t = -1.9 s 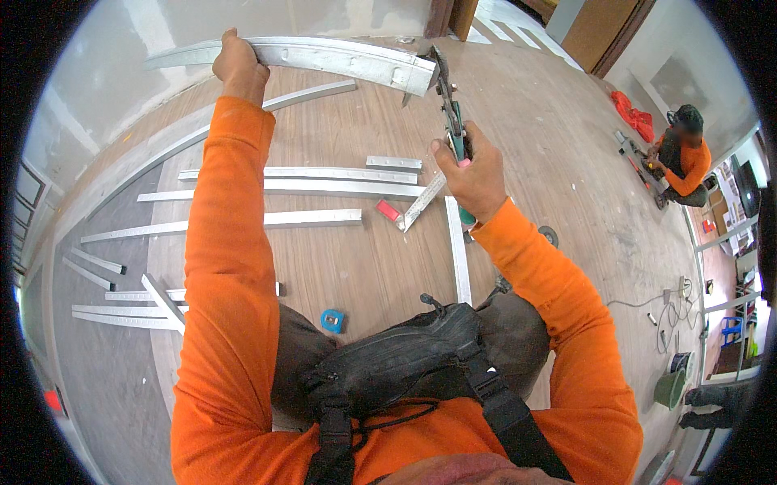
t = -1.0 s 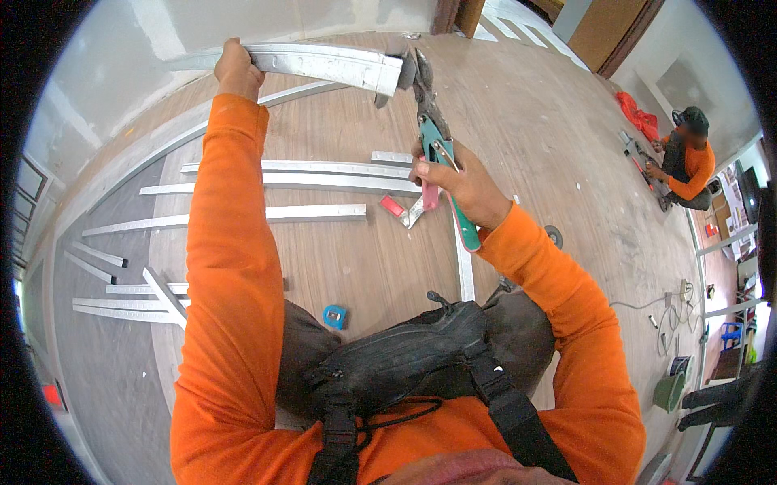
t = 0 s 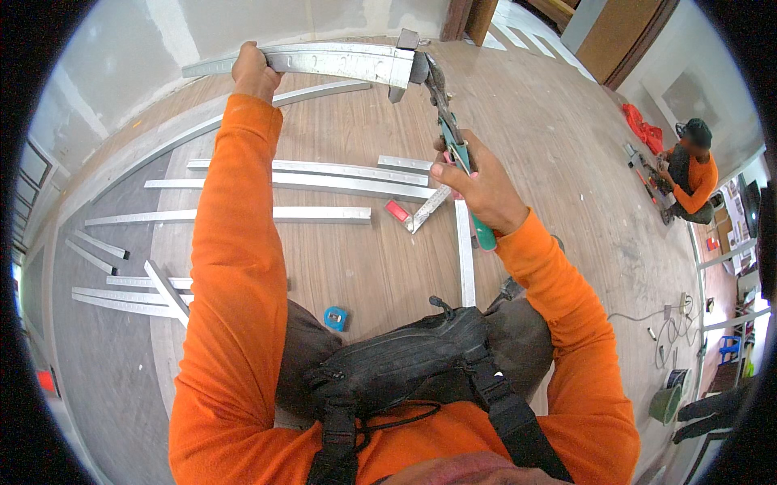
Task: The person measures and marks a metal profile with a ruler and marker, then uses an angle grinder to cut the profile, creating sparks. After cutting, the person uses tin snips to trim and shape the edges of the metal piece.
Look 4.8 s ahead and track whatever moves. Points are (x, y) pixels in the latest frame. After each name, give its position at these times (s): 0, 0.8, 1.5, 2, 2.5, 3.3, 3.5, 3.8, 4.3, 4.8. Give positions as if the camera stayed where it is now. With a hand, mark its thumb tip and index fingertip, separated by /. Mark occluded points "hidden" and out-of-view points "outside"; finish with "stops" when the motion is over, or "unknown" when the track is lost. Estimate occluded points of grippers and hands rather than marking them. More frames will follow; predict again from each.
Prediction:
silver metal profile with end tabs: (310, 58) (314, 68) (333, 93) (329, 97) (328, 105) (322, 56) (322, 44) (327, 42) (337, 43) (341, 42)
green and pink tin snips: (452, 139) (482, 126) (437, 150) (433, 157) (414, 174) (457, 157) (451, 143) (457, 139) (468, 133) (466, 135)
left hand: (254, 41)/(256, 50) (280, 35)/(283, 45) (321, 50)/(320, 64) (311, 51)/(309, 60) (326, 56)/(325, 66) (239, 13)/(236, 20) (226, 9)/(223, 15) (228, 7)/(228, 12) outside/(232, 5) outside/(227, 5)
right hand: (431, 167)/(443, 150) (456, 158)/(463, 133) (433, 197)/(435, 150) (428, 200)/(441, 169) (412, 210)/(423, 177) (440, 179)/(443, 166) (431, 165)/(434, 156) (437, 162)/(441, 148) (448, 157)/(449, 143) (446, 158)/(450, 150)

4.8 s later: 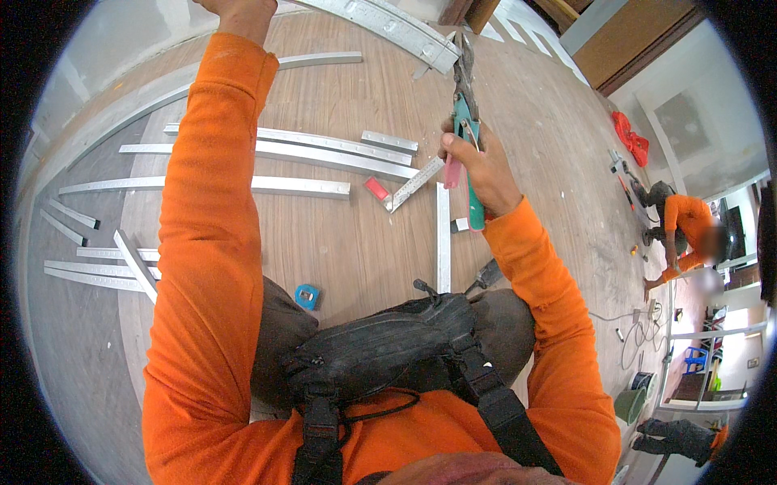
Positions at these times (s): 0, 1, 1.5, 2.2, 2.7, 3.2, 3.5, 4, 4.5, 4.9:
silver metal profile with end tabs: (346, 8) (312, 21) (319, 13) (333, 14) (325, 15) (329, 21) (324, 24) outside outside outside
green and pink tin snips: (465, 119) (467, 115) (461, 110) (473, 107) (461, 115) (468, 113) (467, 110) (446, 122) (477, 109) (531, 91)
right hand: (443, 139)/(446, 131) (440, 145)/(469, 114) (434, 138)/(468, 110) (449, 128)/(480, 114) (436, 140)/(449, 115) (438, 139)/(454, 131) (448, 127)/(467, 124) (431, 137)/(429, 130) (456, 115)/(458, 110) (501, 100)/(529, 90)

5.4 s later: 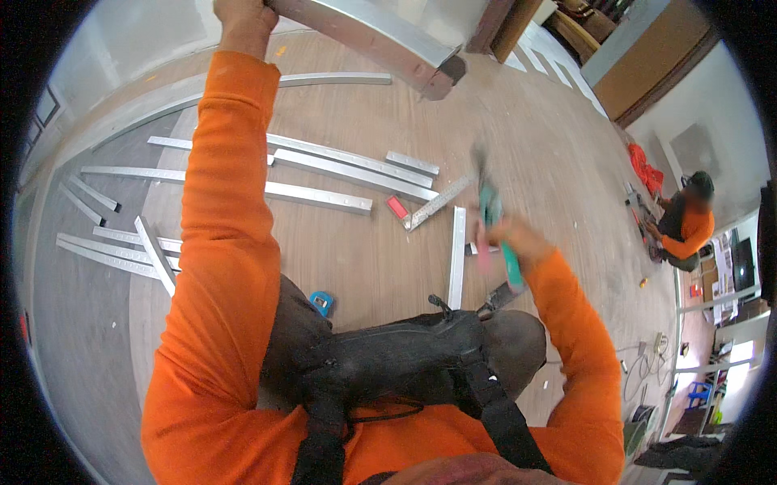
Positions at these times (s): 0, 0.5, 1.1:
green and pink tin snips: (490, 209) (528, 175) (495, 144)
right hand: (480, 226)/(474, 212) (505, 207)/(507, 185) (471, 185)/(481, 143)

